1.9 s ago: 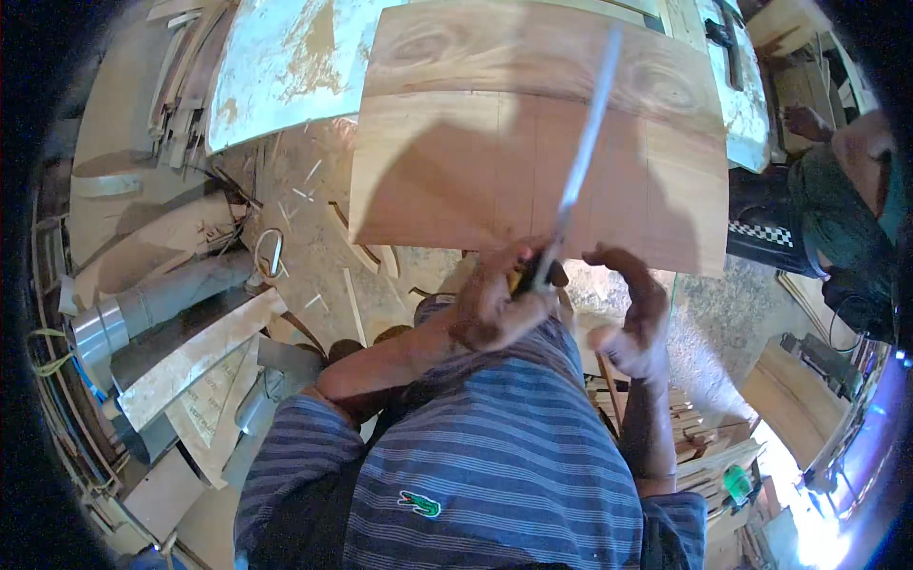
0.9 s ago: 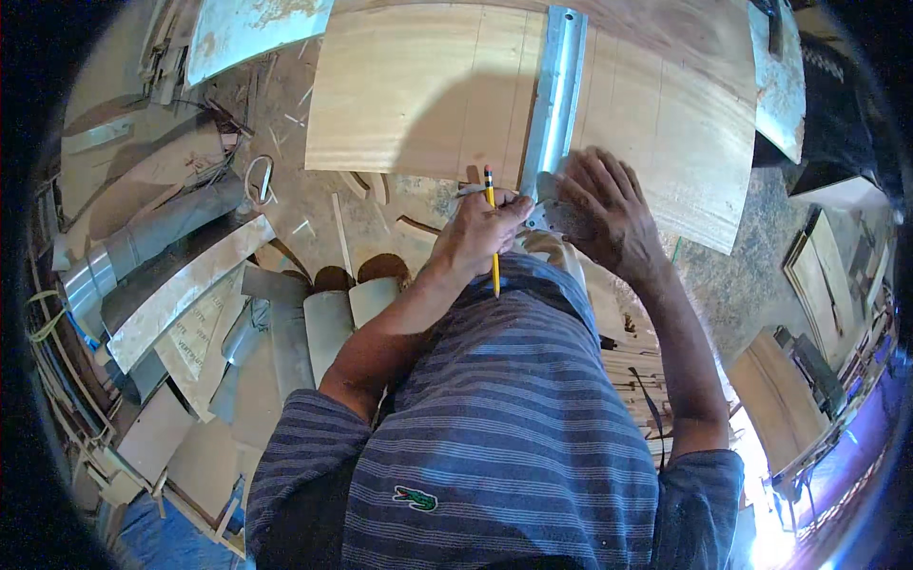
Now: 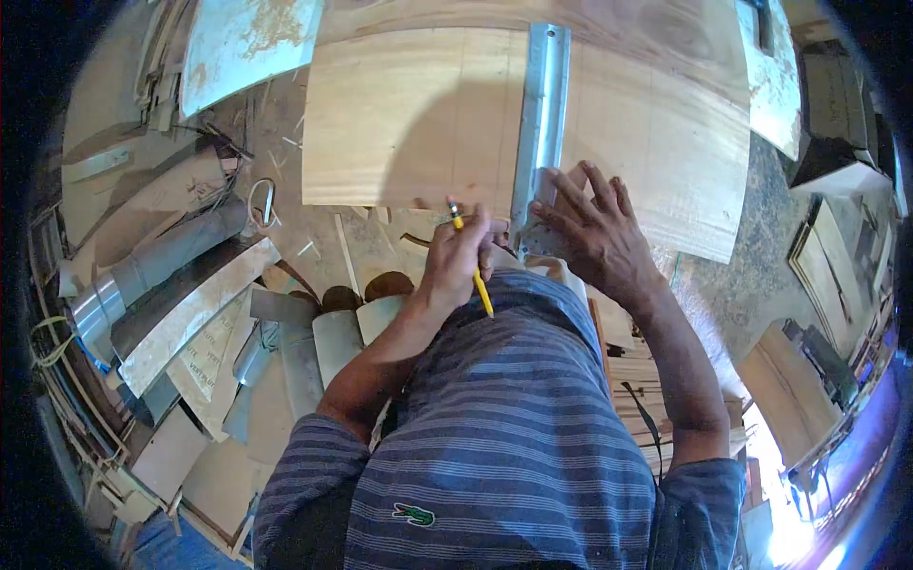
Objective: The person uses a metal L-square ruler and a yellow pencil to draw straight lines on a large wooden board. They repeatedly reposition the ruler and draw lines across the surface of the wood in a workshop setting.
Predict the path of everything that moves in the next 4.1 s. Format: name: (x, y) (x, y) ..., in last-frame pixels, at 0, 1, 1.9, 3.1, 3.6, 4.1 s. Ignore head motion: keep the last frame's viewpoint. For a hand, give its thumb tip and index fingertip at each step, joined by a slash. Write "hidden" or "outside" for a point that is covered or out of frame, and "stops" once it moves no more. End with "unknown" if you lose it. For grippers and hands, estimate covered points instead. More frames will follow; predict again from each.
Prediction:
metal L-square ruler: (541, 138) (542, 131) (544, 133) (513, 151) (477, 144) (488, 144)
yellow pencil: (472, 261) (493, 58) (473, 182) hidden (384, 247) (375, 239)
left hand: (475, 208)/(500, 234) (505, 45)/(503, 44) (493, 163)/(491, 164) (460, 271)/(454, 224) (398, 246)/(406, 210) (402, 245)/(410, 206)
right hand: (560, 248)/(539, 205) (563, 249)/(539, 207) (561, 254)/(541, 204) (491, 241)/(498, 220) (461, 227)/(458, 225) (464, 224)/(463, 221)

